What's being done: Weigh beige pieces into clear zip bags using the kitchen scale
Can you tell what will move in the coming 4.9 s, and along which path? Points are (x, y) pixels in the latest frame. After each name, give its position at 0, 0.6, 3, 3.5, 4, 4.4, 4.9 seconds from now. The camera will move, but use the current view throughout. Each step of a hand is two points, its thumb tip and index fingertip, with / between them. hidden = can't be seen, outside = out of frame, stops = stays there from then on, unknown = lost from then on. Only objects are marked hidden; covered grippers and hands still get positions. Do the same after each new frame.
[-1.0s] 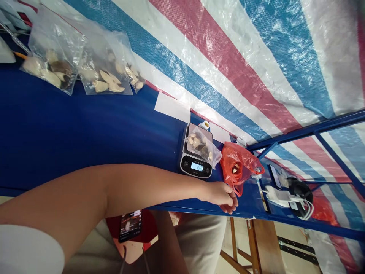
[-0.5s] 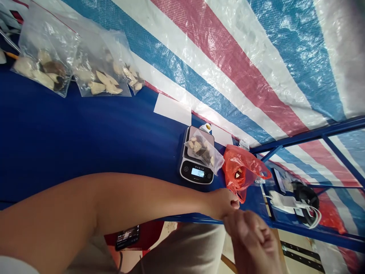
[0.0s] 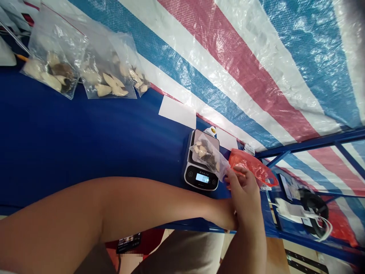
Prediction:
small clear zip bag: (208, 155) (219, 147) (209, 145) (146, 110) (92, 87) stops
right hand: (229, 168)/(234, 170) (247, 144)/(247, 139) (232, 142)/(233, 144) (149, 67)/(120, 46) (223, 107)/(221, 111) (255, 179)/(253, 180) (232, 211)/(233, 197)

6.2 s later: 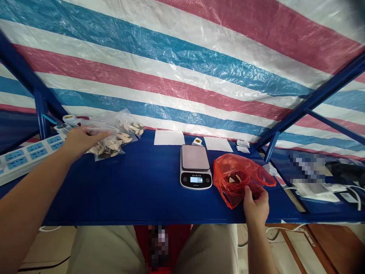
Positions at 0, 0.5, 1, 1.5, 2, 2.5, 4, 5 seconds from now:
small clear zip bag: (107, 145) (100, 139) (149, 160) (248, 201) (246, 204) (242, 208) hidden (254, 181)
larger clear zip bag: (91, 143) (83, 143) (144, 158) (248, 202) (245, 204) (241, 208) hidden (252, 181)
red plastic bag: (240, 178) (240, 178) (239, 178) (261, 172) (261, 172) (261, 172) (241, 178) (231, 192)
left hand: (112, 133)/(100, 136) (92, 131)/(84, 129) (150, 147)/(143, 140) (264, 191)/(248, 191) (256, 193)/(255, 181) (250, 196)/(238, 189) (240, 215)/(233, 206) (228, 183)/(228, 172)
right hand: (246, 185)/(253, 187) (247, 186)/(250, 187) (250, 186)/(253, 187) (282, 225)/(252, 196) (248, 205)/(247, 197) (243, 208)/(243, 204) unknown

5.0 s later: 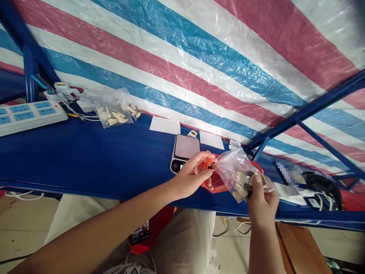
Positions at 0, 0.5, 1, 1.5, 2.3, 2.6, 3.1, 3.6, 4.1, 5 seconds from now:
small clear zip bag: (238, 175) (221, 174) (218, 173) (217, 173) (215, 170) (219, 170) (230, 168) (259, 190) (148, 162) (136, 141)
larger clear zip bag: (236, 174) (220, 174) (217, 173) (216, 173) (216, 170) (219, 170) (231, 168) (259, 189) (145, 164) (118, 164)
red plastic bag: (217, 176) (217, 180) (218, 179) (218, 179) (220, 178) (222, 179) stops
left hand: (215, 170)/(216, 161) (214, 168)/(215, 159) (210, 162)/(211, 157) (209, 159)/(209, 155) (208, 160)/(208, 155) (208, 160)/(207, 156) (210, 166)/(208, 158) (197, 160)/(198, 157) (137, 159)/(135, 151) (101, 151)/(97, 140)
right hand: (254, 176)/(249, 175) (222, 169)/(226, 171) (214, 168)/(221, 169) (212, 160)/(219, 163) (218, 158)/(220, 161) (219, 156)/(221, 161) (241, 150)/(240, 152) (291, 170)/(292, 164) (167, 148)/(165, 152) (155, 138)/(152, 139)

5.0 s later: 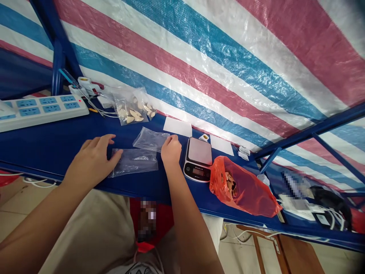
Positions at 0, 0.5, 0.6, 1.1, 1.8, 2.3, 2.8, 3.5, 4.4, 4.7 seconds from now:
small clear zip bag: (152, 140) (157, 141) (157, 141) (157, 141) (157, 141) (157, 141) (153, 139) (153, 138) (156, 140) (140, 146)
larger clear zip bag: (134, 161) (133, 160) (132, 161) (136, 164) (136, 165) (126, 166) (125, 162) stops
left hand: (122, 148)/(117, 136) (133, 173)/(142, 160) (132, 174)/(141, 160) (119, 174)/(125, 156) (119, 161)/(112, 150) (105, 162)/(101, 154) (150, 140)/(155, 134) (146, 138)/(147, 129) (152, 132)/(148, 124) (131, 129)/(125, 120)
right hand: (170, 139)/(167, 140) (140, 159)/(136, 148) (133, 170)/(136, 154) (136, 175)/(151, 156) (144, 175)/(155, 157) (157, 175)/(160, 162) (158, 140)/(162, 133) (159, 141)/(170, 135) (170, 136)/(175, 133) (172, 136)/(176, 133)

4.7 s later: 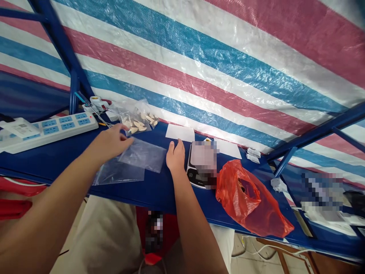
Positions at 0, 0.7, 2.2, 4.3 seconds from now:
small clear zip bag: (143, 155) (132, 166) (135, 166) (150, 140)
larger clear zip bag: (119, 172) (120, 183) (122, 199) (148, 146)
left hand: (133, 139)/(128, 131) (114, 158)/(104, 156) (125, 160)/(118, 153) (145, 146)/(136, 126)
right hand: (173, 142)/(178, 139) (163, 145)/(162, 145) (145, 155)/(152, 148) (159, 145)/(160, 146)

